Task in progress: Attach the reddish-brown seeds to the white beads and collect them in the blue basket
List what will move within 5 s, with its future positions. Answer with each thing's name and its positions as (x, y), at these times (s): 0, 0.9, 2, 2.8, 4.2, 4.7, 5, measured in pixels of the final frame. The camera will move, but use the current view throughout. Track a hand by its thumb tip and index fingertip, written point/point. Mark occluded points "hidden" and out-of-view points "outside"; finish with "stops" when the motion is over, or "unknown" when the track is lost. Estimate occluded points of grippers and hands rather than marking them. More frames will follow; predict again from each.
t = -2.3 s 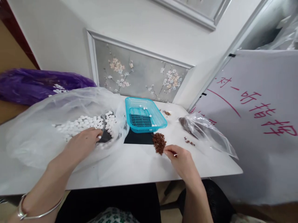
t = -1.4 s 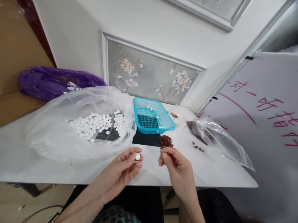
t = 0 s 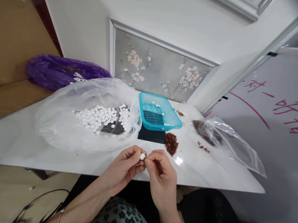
white bead: (142, 157) (144, 160) (147, 162) (148, 164) hidden hidden hidden
left hand: (142, 151)/(143, 160) (145, 155)/(143, 154) (149, 157)/(144, 157) (150, 159)/(144, 157) (109, 128)/(114, 125) (110, 127)/(112, 127) (110, 123)/(113, 121)
right hand: (149, 159)/(147, 164) (148, 163)/(139, 157) (152, 162)/(143, 158) (151, 163)/(143, 159) (180, 150)/(174, 149) (181, 151)/(174, 148) (183, 149)/(177, 147)

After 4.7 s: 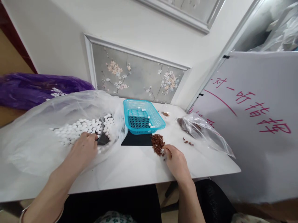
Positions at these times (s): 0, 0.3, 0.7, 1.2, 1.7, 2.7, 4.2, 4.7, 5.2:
white bead: hidden (98, 135) (129, 159) (133, 162) (133, 165) (136, 166) (135, 165) hidden hidden
reddish-brown seed: hidden hidden hidden (145, 168) (136, 166) hidden hidden hidden hidden
left hand: (96, 141)/(99, 140) (94, 137)/(98, 134) (128, 159)/(129, 156) (133, 161)/(135, 161) (133, 163)/(133, 164) (136, 164)/(135, 164) (135, 164)/(137, 160) (83, 146)/(92, 142) unknown
right hand: (168, 151)/(163, 149) (169, 149)/(164, 148) (171, 167)/(169, 172) (148, 169)/(146, 172) (140, 165)/(139, 172) (139, 163)/(138, 166) (138, 168)/(130, 163) (149, 127)/(150, 120) (166, 148)/(163, 147)

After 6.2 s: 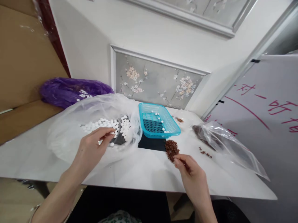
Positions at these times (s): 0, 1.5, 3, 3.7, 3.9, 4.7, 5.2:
white bead: (113, 133) (145, 166) (150, 170) (150, 170) (150, 170) hidden hidden
reddish-brown seed: (174, 159) (148, 164) hidden hidden hidden hidden hidden
left hand: (113, 136)/(115, 133) (145, 165)/(146, 166) (152, 169)/(148, 157) (152, 170)/(148, 159) (152, 171)/(149, 160) unknown
right hand: (177, 160)/(174, 159) (151, 167)/(149, 174) (152, 172)/(143, 171) (152, 173)/(143, 169) (152, 173)/(143, 171) (179, 146)/(174, 147) (178, 161)/(175, 164)

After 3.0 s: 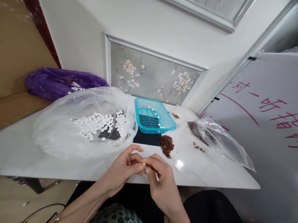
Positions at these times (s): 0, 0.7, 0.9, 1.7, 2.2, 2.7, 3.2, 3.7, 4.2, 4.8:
white bead: hidden hidden hidden hidden (138, 151) (139, 154) (139, 158) (140, 158) (140, 159) (141, 161)
reddish-brown seed: hidden hidden hidden hidden hidden (150, 160) (142, 160) (142, 159) hidden hidden
right hand: (146, 166)/(137, 166) (146, 168)/(137, 164) (146, 168)/(137, 166) (174, 142)/(169, 143) (173, 156)/(170, 158) (153, 160)/(151, 163) (148, 159)/(145, 165) (147, 159)/(144, 166) (144, 157)/(144, 159) (145, 164)/(136, 158)

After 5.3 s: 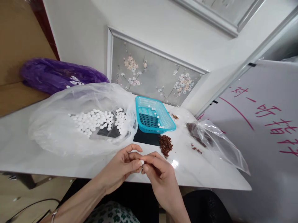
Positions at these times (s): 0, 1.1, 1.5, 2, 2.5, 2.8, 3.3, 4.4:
white bead: (142, 162) (143, 162) (144, 165) (145, 165) (146, 155) (158, 123) hidden hidden
left hand: (142, 161)/(141, 153) (145, 162)/(142, 155) (146, 164)/(143, 156) (147, 164)/(143, 157) (141, 157)/(143, 157) (111, 130)/(117, 128) (105, 134)/(112, 135) (126, 147)/(128, 145)
right hand: (144, 165)/(137, 159) (146, 167)/(138, 153) (148, 167)/(137, 158) (147, 168)/(138, 158) (147, 158)/(143, 154) (160, 127)/(159, 120) (169, 141)/(164, 137) (171, 154)/(168, 153)

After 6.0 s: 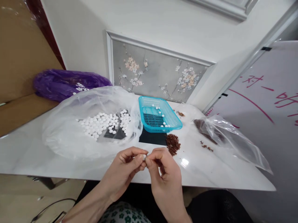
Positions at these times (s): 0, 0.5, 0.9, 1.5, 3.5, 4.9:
translucent plastic bag of white beads: (94, 123) (94, 123) (94, 123) (94, 123) (94, 123) (87, 128)
left hand: (145, 156)/(147, 156) (144, 153)/(145, 145) (146, 156)/(145, 146) (149, 160)/(146, 149) (122, 119)/(124, 116) (75, 99)/(82, 93)
right hand: (150, 160)/(148, 166) (148, 157)/(143, 149) (149, 161)/(139, 156) (149, 161)/(140, 159) (125, 157)/(119, 159) (124, 157)/(116, 159)

